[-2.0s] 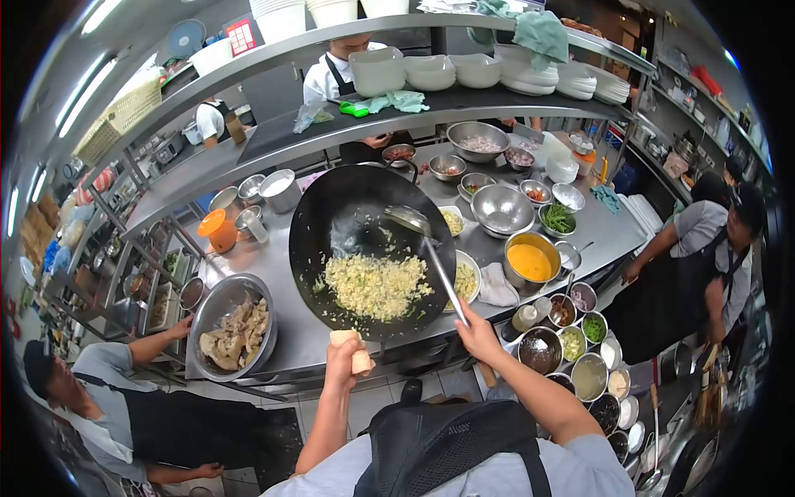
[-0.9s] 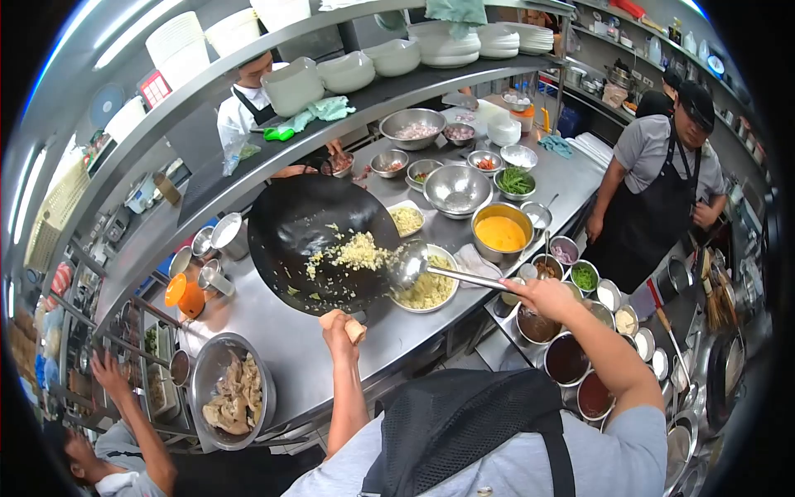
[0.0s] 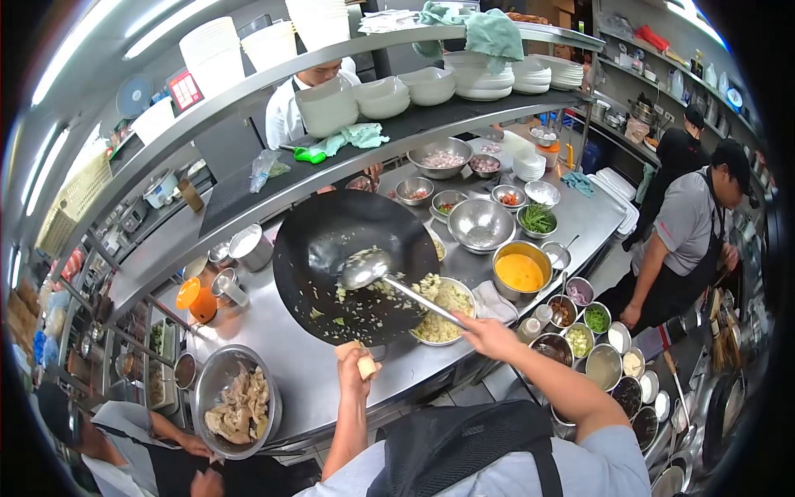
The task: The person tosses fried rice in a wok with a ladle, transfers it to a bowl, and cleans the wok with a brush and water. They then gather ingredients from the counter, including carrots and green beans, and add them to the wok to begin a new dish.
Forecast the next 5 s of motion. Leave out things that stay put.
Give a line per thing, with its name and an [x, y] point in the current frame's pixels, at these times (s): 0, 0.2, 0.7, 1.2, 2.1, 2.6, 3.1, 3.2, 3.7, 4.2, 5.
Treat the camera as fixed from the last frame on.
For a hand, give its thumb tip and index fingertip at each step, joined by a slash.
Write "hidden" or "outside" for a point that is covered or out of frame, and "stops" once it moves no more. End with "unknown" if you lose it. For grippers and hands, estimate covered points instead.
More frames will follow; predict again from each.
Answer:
black wok: [355, 267] [360, 272] [347, 272] [341, 265] [371, 279] [360, 269] [383, 251] [429, 262] [618, 454] hidden hidden
steel ladle with wooden handle: [405, 291] [409, 305] [412, 281] [413, 290] [403, 328] [452, 319] [507, 307] [525, 317] outside hidden hidden
folded peach cloth: [360, 360] [358, 367] [338, 369] [333, 356] [349, 371] [327, 360] [342, 335] [367, 346] [527, 480] outside [663, 486]
left hand: [359, 347]/[363, 347] [357, 353]/[361, 354] [339, 356]/[341, 356] [334, 342]/[337, 341] [350, 356]/[351, 355] [333, 351]/[335, 349] [350, 325]/[353, 324] [376, 336]/[380, 336] [539, 487]/[541, 485] unknown
right hand: [469, 333]/[457, 310] [475, 345]/[463, 322] [469, 332]/[461, 310] [471, 335]/[461, 312] [456, 390]/[455, 364] [499, 372]/[493, 349] [528, 409]/[541, 379] [520, 426]/[539, 400] outside outside unknown

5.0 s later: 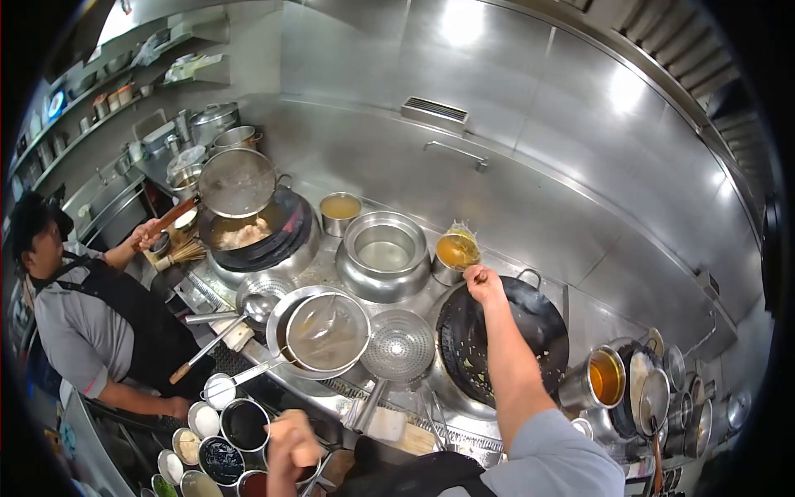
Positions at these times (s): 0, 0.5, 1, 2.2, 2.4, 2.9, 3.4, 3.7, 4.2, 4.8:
steel ladle with wooden handle: [465, 257] [461, 221] [443, 237] [523, 338] [540, 376] [525, 395] stops
folded peach cloth: [296, 440] [241, 432] [222, 443] outside outside outside outside outside [390, 481] [366, 464]
left hand: [300, 432]/[300, 417] [231, 428]/[240, 404] [215, 437]/[221, 415] outside outside outside outside outside outside/[388, 472] [374, 484]/[364, 457]
right hand: [469, 278]/[470, 279] [468, 257]/[466, 253] [460, 278]/[448, 272] [575, 381]/[565, 383] [583, 419]/[578, 420] [502, 487]/[483, 493] [509, 476]/[500, 473] [545, 477]/[531, 477] unknown

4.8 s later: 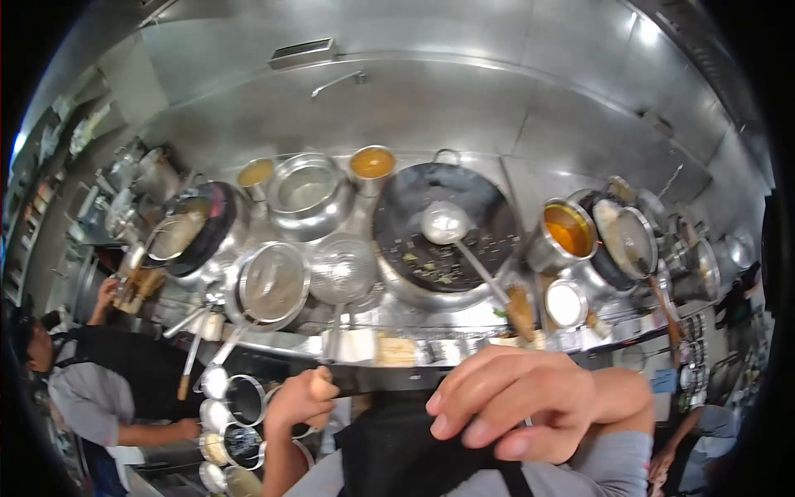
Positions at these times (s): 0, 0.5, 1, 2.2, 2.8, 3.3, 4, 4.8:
steel ladle with wooden handle: [473, 262] [473, 262] [473, 262] [311, 202] [392, 187] [446, 256] [427, 261] [412, 277]
folded peach cloth: [323, 384] [387, 378] [394, 383] [227, 461] [235, 356] [429, 279] [396, 284] [370, 299]
bamboo wok brush: [522, 316] [522, 316] [522, 316] [522, 316] [522, 316] [522, 316] [526, 319] [433, 235]
left hand: [336, 402]/[322, 378] [407, 393]/[382, 374] [413, 392]/[387, 375] [210, 458]/[215, 445] [221, 352]/[240, 329] [406, 256]/[453, 266] [375, 266]/[403, 276] [349, 288]/[376, 293]
right hand: [522, 464]/[469, 440] [740, 340]/[725, 367] [558, 261]/[549, 253] [309, 203]/[307, 209] [413, 189]/[399, 196] [488, 283]/[472, 299] [524, 349]/[535, 319] [452, 247]/[439, 231]

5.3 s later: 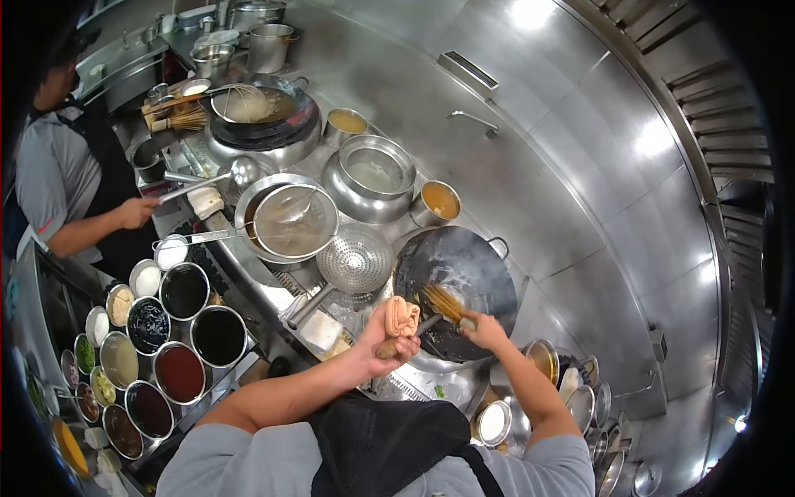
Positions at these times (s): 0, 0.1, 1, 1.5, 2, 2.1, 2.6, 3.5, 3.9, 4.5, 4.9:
steel ladle with wooden handle: [427, 324] [433, 320] [445, 305] [438, 325] [430, 324] [438, 315] [454, 311] [448, 318] [453, 311] [449, 319] [448, 309]
folded peach cloth: [401, 317] [410, 316] [416, 332] [408, 325] [400, 324] [409, 331] [414, 339] [393, 356] [402, 341] [389, 344] [384, 347]
bamboo wok brush: [448, 308] [470, 305] [476, 317] [470, 304] [466, 306] [459, 310] [517, 291] [497, 322] [528, 302] [506, 310] [521, 310]
left hand: [391, 293]/[411, 317] [402, 295]/[418, 321] [434, 334]/[423, 341] [401, 299]/[419, 323] [394, 299]/[411, 323] [413, 310]/[421, 338] [428, 340]/[422, 345] [403, 372]/[395, 349] [417, 343]/[410, 333] [383, 358]/[387, 336] [383, 360]/[389, 338]
right hand: [470, 324]/[470, 307] [476, 325]/[478, 308] [481, 335]/[485, 319] [479, 326]/[479, 308] [481, 322]/[480, 307] [473, 329]/[474, 315] [512, 313]/[521, 298] [499, 334]/[506, 318] [515, 331]/[528, 313] [504, 333]/[510, 313] [504, 333]/[514, 315]

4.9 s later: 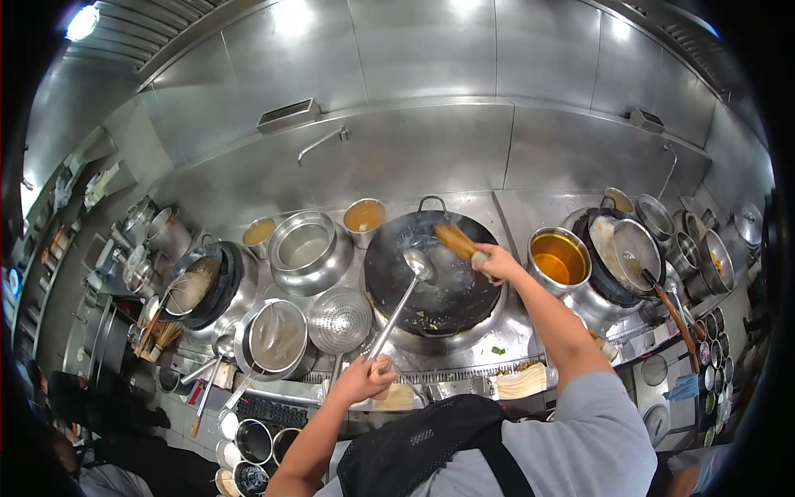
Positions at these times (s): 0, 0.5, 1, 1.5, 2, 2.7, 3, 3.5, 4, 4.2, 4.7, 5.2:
steel ladle with wooden handle: [401, 304] [389, 307] [375, 312] [385, 291] [333, 341] [339, 367] stops
folded peach cloth: [381, 373] [352, 389] [366, 397] [382, 382] [354, 416] [353, 426] [335, 429] [340, 402] [324, 411] [315, 426] [310, 423] [299, 422]
bamboo wok brush: [462, 246] [485, 238] [461, 272] [442, 236] [408, 276] [406, 305] [487, 277] [401, 266] [413, 263] [406, 300] [433, 300] [458, 276]
left hand: [389, 383]/[380, 363] [347, 391]/[346, 380] [382, 404]/[371, 387] [394, 386]/[383, 371] [366, 416]/[351, 404] [359, 425]/[348, 417] [344, 426]/[333, 415] [341, 399]/[337, 386] [316, 405]/[319, 393] [307, 417]/[311, 406] [299, 413]/[309, 403] [304, 416]/[305, 408]
right hand: [472, 274]/[471, 251] [505, 247]/[491, 223] [476, 274]/[471, 261] [470, 261]/[467, 236] [429, 282]/[427, 274] [424, 307]/[424, 298] [502, 275]/[502, 267] [416, 278]/[416, 268] [422, 276]/[426, 262] [420, 305]/[419, 293] [445, 294]/[446, 285] [467, 284]/[467, 270]

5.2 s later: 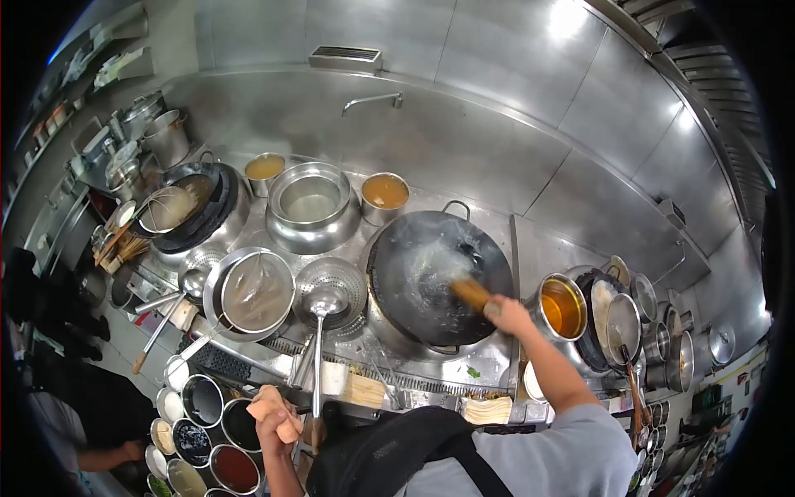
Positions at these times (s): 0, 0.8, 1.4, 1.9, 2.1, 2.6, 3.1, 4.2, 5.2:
black wok: [442, 278] [442, 278] [442, 278] [444, 282] [450, 292] [444, 291] [461, 289] [457, 302] [457, 286]
folded peach cloth: [275, 413] [328, 397] [433, 366] [434, 358] [425, 368] [402, 364] [419, 354] [388, 382] [421, 379]
bamboo wok brush: [476, 297] [437, 266] [543, 255] [499, 410] [505, 411] [519, 406] [474, 360] [486, 354] [515, 387]
left hand: [283, 409]/[282, 396] [328, 394]/[329, 381] [436, 354]/[435, 349] [440, 343]/[440, 344] [434, 351]/[432, 349] [413, 350]/[414, 355] [431, 344]/[430, 348] [399, 376]/[394, 362] [428, 366]/[428, 367]
right hand: [483, 308]/[486, 294] [443, 283]/[449, 270] [555, 283]/[556, 265] [504, 429]/[513, 415] [506, 432]/[516, 419] [523, 433]/[527, 418] [495, 385]/[490, 366] [505, 386]/[500, 368] [496, 426]/[496, 418]

